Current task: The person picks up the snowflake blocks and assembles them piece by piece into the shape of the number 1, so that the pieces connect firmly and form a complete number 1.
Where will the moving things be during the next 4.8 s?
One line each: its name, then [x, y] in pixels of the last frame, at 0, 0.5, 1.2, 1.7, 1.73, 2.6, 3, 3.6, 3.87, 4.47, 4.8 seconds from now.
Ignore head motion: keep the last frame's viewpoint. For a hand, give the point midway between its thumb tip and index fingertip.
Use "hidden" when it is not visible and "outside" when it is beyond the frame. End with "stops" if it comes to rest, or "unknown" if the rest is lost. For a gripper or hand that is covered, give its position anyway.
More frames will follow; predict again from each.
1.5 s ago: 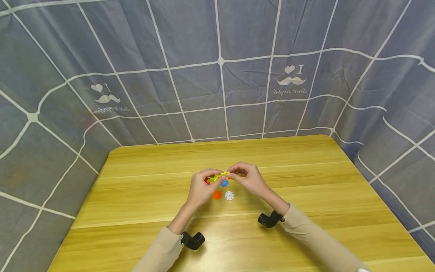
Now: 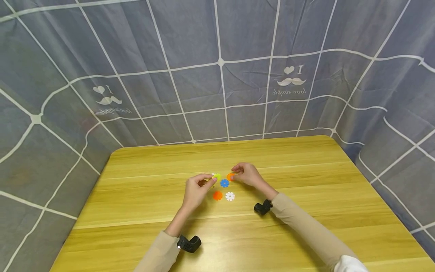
light orange snowflake block: [230, 177] [231, 176] [231, 175] [228, 170] [228, 169] [224, 168] [224, 170] [225, 171] stops
right hand: [229, 175] [228, 177] [228, 173] [227, 167] [227, 167] [222, 166] [222, 169] [224, 170] stops

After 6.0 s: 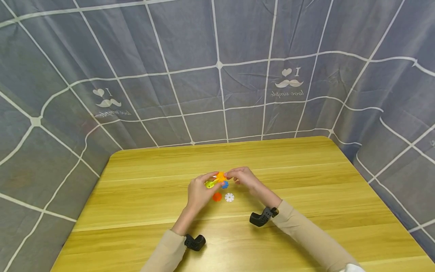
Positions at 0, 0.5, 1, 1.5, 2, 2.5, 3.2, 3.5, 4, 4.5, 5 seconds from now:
white snowflake block: [230, 197] [230, 197] [229, 197] [230, 196] [230, 195] [232, 183] [229, 174] stops
right hand: [223, 176] [225, 184] [228, 197] [229, 198] [230, 195] [231, 182] [228, 172] [227, 171] stops

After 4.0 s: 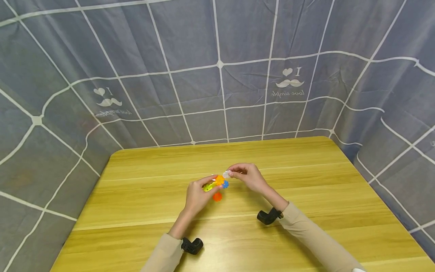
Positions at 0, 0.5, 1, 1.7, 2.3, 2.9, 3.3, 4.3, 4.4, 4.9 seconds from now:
yellow and pink snowflake block chain: [209, 187] [210, 187] [211, 186] [214, 184] [216, 185] stops
light orange snowflake block: [219, 180] [220, 181] [221, 181] [224, 179] [225, 180] [227, 183] [227, 184] [225, 180] [226, 180] [229, 180]
left hand: [218, 182] [219, 182] [221, 182] [224, 180] [225, 181] [226, 186] [226, 186] [226, 182] stops

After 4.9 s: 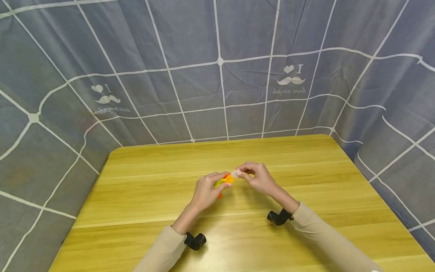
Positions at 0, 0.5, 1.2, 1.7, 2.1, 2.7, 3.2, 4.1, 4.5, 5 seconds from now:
yellow and pink snowflake block chain: [218, 184] [219, 183] [214, 179] [210, 180] [207, 177] [201, 180] [199, 180] stops
light orange snowflake block: [229, 178] [229, 179] [224, 174] [221, 175] [216, 173] [210, 180] [208, 180] [207, 179] [202, 174] [203, 173]
white snowflake block: [236, 174] [236, 173] [232, 170] [228, 172] [223, 171] [215, 173] [213, 174] [212, 173] [210, 170] [211, 169]
blue snowflake block: [225, 183] [225, 183] [225, 183] [225, 183] [225, 183] [225, 183] [223, 183] [224, 181] [223, 172] [222, 163]
left hand: [228, 180] [230, 180] [225, 175] [222, 175] [219, 171] [213, 174] [210, 175] [210, 174] [209, 172] [209, 170]
right hand: [234, 174] [235, 175] [232, 171] [229, 171] [224, 171] [222, 173] [219, 179] [222, 180] [223, 172] [222, 162]

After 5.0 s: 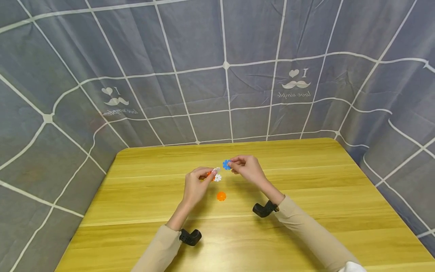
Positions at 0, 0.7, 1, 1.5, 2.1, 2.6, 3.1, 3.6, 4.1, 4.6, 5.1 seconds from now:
yellow and pink snowflake block chain: [203, 179] hidden hidden hidden [196, 189] [194, 190] [194, 190] [196, 192] [195, 192] [194, 192] [197, 187]
white snowflake block: [216, 170] [218, 169] [218, 171] [220, 171] [221, 171] [221, 174] [222, 174] [223, 177] [224, 178] [225, 179] [226, 172]
blue snowflake block: [227, 165] [226, 163] [226, 165] [226, 166] [226, 167] [226, 170] [227, 170] [230, 174] [230, 175] [230, 176] [232, 169]
left hand: [214, 171] [217, 172] [217, 173] [218, 172] [219, 171] [218, 174] [219, 175] [221, 177] [222, 178] [224, 180] [225, 172]
right hand: [226, 164] [225, 162] [225, 164] [225, 164] [225, 166] [225, 169] [226, 170] [227, 173] [228, 175] [230, 175] [232, 169]

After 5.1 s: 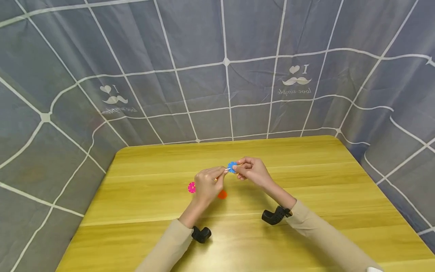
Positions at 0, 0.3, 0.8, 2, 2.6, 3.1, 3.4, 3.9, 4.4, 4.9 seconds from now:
yellow and pink snowflake block chain: [197, 185] [196, 183] [195, 186] [187, 190] [188, 191] [189, 192] [203, 182] [203, 183] [206, 182] [208, 182]
light orange snowflake block: hidden [214, 177] [217, 175] [205, 177] [206, 178] [206, 180] [206, 180] [206, 181] [209, 181] [210, 180]
white snowflake block: [227, 170] [227, 168] [222, 171] [211, 173] [211, 175] [212, 176] [212, 176] [213, 177] [216, 177] [217, 177]
blue snowflake block: [232, 167] [231, 165] [228, 167] [217, 171] [218, 172] [219, 173] [218, 173] [219, 174] [222, 174] [223, 174]
dark orange snowflake block: [222, 194] [222, 194] [222, 194] [222, 194] [222, 194] [224, 190] [227, 184] [231, 171] [232, 166] [230, 166]
left hand: [226, 170] [225, 169] [226, 169] [215, 171] [216, 172] [216, 173] [217, 174] [217, 175] [220, 175] [221, 175]
right hand: [233, 167] [233, 165] [229, 168] [221, 189] [219, 195] [221, 191] [224, 183] [229, 170] [229, 164] [228, 165]

